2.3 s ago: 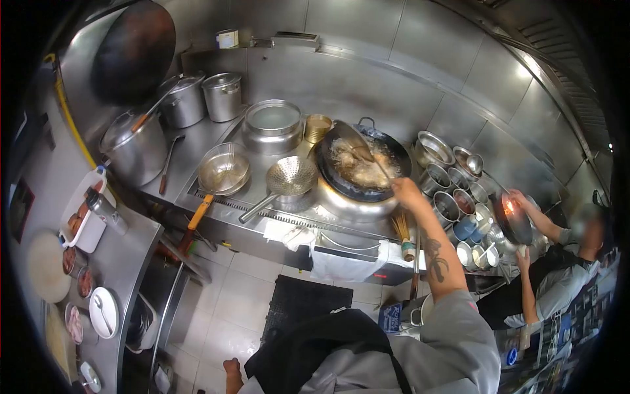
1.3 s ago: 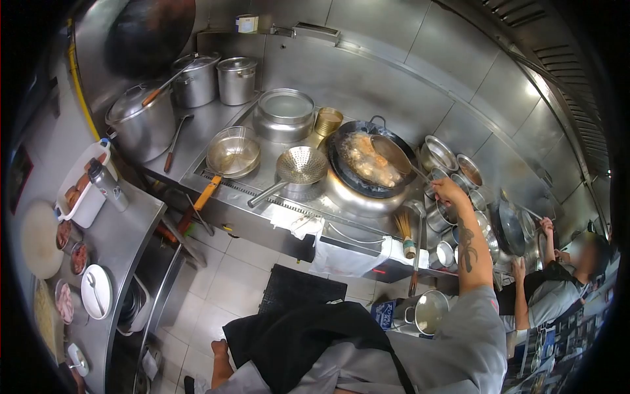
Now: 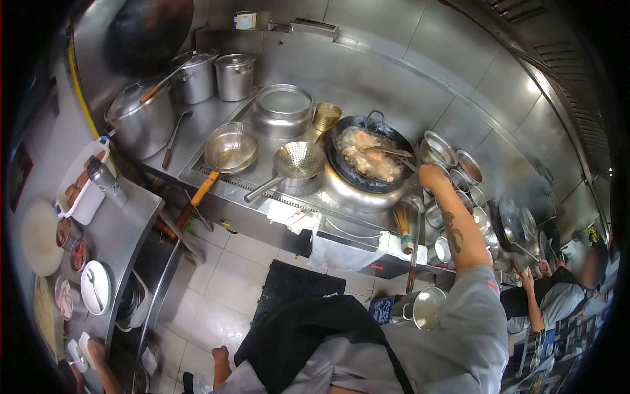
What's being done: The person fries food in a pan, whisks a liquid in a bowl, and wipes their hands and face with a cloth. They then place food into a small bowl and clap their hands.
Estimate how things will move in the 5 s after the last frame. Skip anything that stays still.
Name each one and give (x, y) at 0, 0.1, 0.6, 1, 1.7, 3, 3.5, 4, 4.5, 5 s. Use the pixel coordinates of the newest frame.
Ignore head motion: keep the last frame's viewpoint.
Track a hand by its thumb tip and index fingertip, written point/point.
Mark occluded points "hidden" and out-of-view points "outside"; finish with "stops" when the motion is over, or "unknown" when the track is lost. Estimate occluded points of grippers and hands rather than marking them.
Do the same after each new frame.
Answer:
round mesh skimmer with long metal handle: (387, 152) (383, 153) (376, 153) (391, 141) (368, 140) (365, 133) (359, 148) (391, 145) (414, 147) (409, 162)
right hand: (424, 178)/(424, 177) (422, 178)/(422, 178) (417, 182)/(416, 181) (429, 168)/(428, 169) (407, 168)/(404, 166) (419, 185)/(416, 182) (408, 198)/(404, 196) (421, 201)/(418, 197) (431, 190)/(427, 189) (423, 194)/(420, 195)

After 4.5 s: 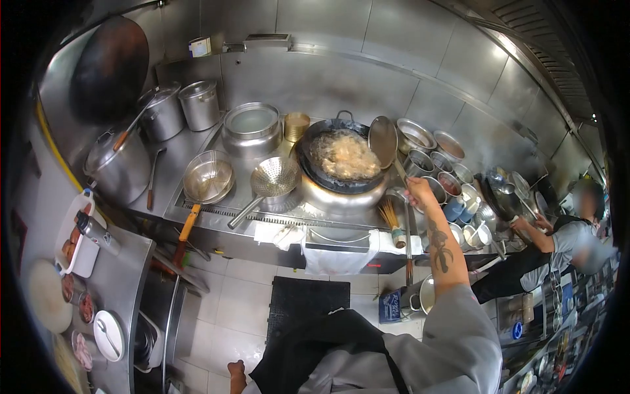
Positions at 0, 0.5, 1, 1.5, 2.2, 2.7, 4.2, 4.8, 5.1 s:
round mesh skimmer with long metal handle: (383, 141) (381, 157) (375, 147) (353, 137) (342, 132) (382, 127) (352, 141) (332, 135) (340, 142)
right hand: (409, 180)/(405, 180) (402, 186)/(400, 187) (419, 187)/(414, 186) (413, 188)/(407, 186) (390, 182)/(386, 177) (403, 171)/(401, 169) (395, 190)/(390, 188) (379, 188)/(374, 185) (392, 191)/(387, 188)

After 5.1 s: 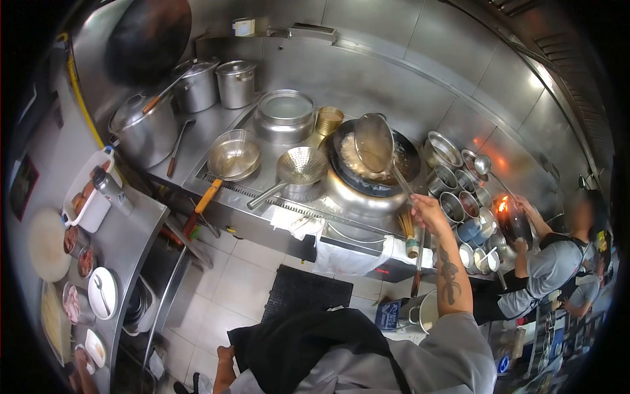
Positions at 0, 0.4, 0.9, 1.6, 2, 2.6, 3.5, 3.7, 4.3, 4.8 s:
round mesh skimmer with long metal handle: (374, 143) (406, 154) (389, 157) (380, 151) (375, 151) (370, 134) (407, 133) (411, 140) (389, 140) (397, 139)
right hand: (417, 199)/(412, 196) (443, 207)/(439, 203) (446, 212)/(439, 208) (399, 204)/(395, 201) (399, 200)/(394, 198) (396, 195)/(392, 191) (422, 191)/(418, 189) (423, 187)/(419, 187) (414, 179)/(412, 179) (426, 178)/(424, 179)

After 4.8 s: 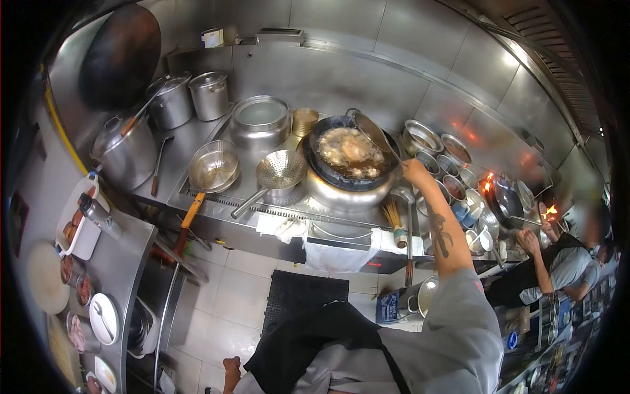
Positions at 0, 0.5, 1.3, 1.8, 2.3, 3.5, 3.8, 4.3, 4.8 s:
round mesh skimmer with long metal handle: (370, 131) (354, 140) (362, 128) (369, 133) (394, 127) (400, 135) (397, 126) (382, 144) (378, 128)
left hand: (239, 358)/(237, 361) (238, 356)/(237, 358) (241, 357)/(241, 359) (240, 358)/(240, 360) (245, 360)/(244, 362) (250, 352)/(250, 354) (236, 334)/(234, 337) (221, 332)/(220, 335) (223, 325)/(222, 327)
right hand: (404, 167)/(402, 168) (398, 178)/(395, 176) (393, 163)/(392, 164) (399, 164)/(398, 164) (416, 165)/(411, 164) (421, 177)/(418, 177) (415, 174)/(412, 172) (401, 184)/(399, 184) (403, 175)/(400, 175)

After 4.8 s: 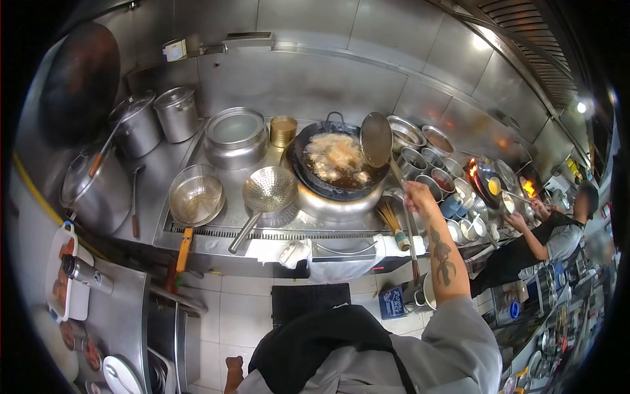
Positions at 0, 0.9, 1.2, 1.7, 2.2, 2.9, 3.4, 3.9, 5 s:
round mesh skimmer with long metal handle: (376, 139) (356, 132) (358, 129) (360, 131) (362, 125) (382, 129) (388, 145) (379, 140) (350, 135)
left hand: (241, 358)/(240, 360) (254, 363)/(255, 366) (258, 365)/(259, 367) (261, 367)/(261, 369) (260, 366)/(260, 368) (257, 365)/(256, 368) (262, 373)/(262, 376) (259, 367)/(258, 371) (259, 367)/(257, 370)
right hand: (407, 186)/(403, 185) (398, 171)/(392, 169) (400, 170)/(395, 168) (399, 172)/(393, 170) (404, 168)/(400, 166) (408, 173)/(404, 171) (424, 186)/(419, 186) (427, 188)/(420, 187) (394, 178)/(390, 174)

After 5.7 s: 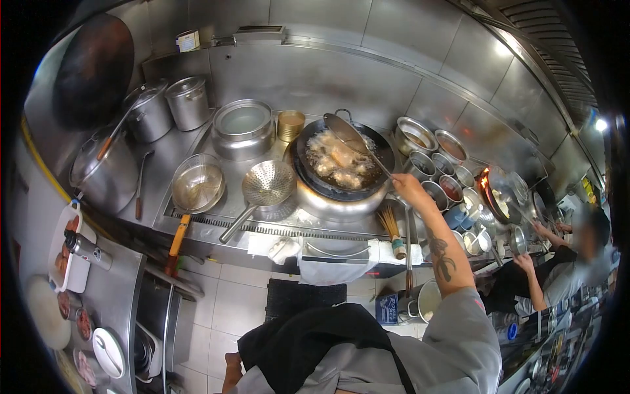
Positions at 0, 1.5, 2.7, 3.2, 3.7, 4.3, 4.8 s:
round mesh skimmer with long metal handle: (346, 134) (356, 136) (355, 140) (353, 139) (365, 143) (375, 138) (375, 142)
right hand: (395, 182)/(392, 178) (404, 170)/(401, 172) (399, 175)/(396, 176) (400, 171)/(397, 169) (409, 170)/(409, 170) (425, 170)/(425, 169) (412, 186)/(409, 185)

